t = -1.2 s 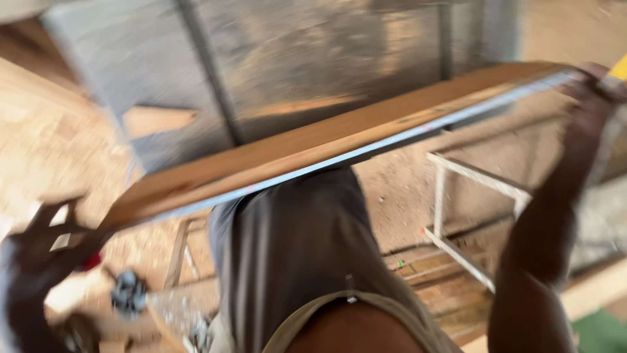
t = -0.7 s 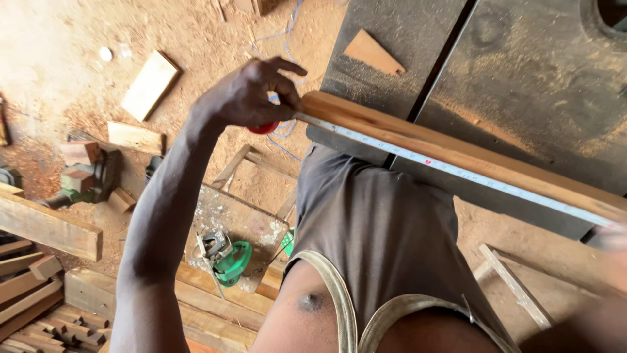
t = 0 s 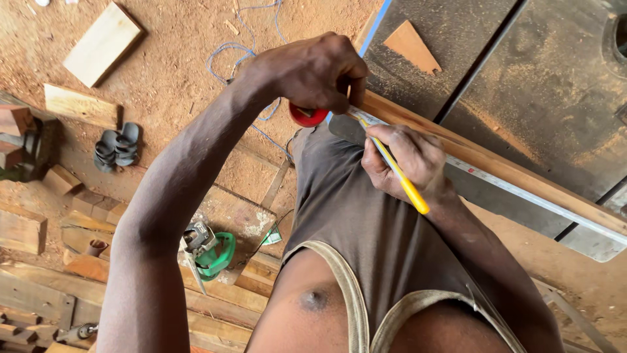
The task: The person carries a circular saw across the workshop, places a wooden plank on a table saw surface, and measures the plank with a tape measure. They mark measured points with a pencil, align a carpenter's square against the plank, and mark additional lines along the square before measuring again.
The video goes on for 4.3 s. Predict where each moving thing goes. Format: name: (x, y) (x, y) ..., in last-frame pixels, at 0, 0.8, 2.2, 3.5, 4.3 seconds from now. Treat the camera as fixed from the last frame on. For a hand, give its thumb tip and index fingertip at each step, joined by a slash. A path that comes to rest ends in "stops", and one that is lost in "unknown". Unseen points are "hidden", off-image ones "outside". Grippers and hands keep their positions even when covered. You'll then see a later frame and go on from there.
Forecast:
long wooden plank: (500, 169) (500, 169) (500, 169) (500, 165) (480, 159)
red tape measure: (308, 113) (311, 114) (332, 228) (320, 128) (302, 121)
yellow pencil: (394, 167) (396, 164) (513, 243) (518, 185) (525, 196)
left hand: (347, 111)/(353, 100) (348, 109)/(356, 100) (372, 215)/(365, 210) (363, 117)/(361, 110) (344, 112)/(353, 107)
right hand: (371, 140)/(373, 129) (368, 138)/(370, 129) (482, 236)/(489, 214) (496, 167)/(505, 165) (494, 180)/(505, 179)

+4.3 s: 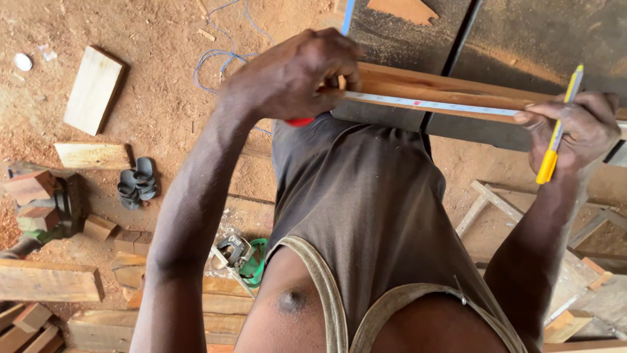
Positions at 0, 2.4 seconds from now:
long wooden plank: (500, 100) (482, 94)
yellow pencil: (559, 126) (538, 171)
left hand: (339, 94)/(348, 85) (332, 93)/(333, 88)
right hand: (519, 118)/(531, 112) (490, 152)/(487, 137)

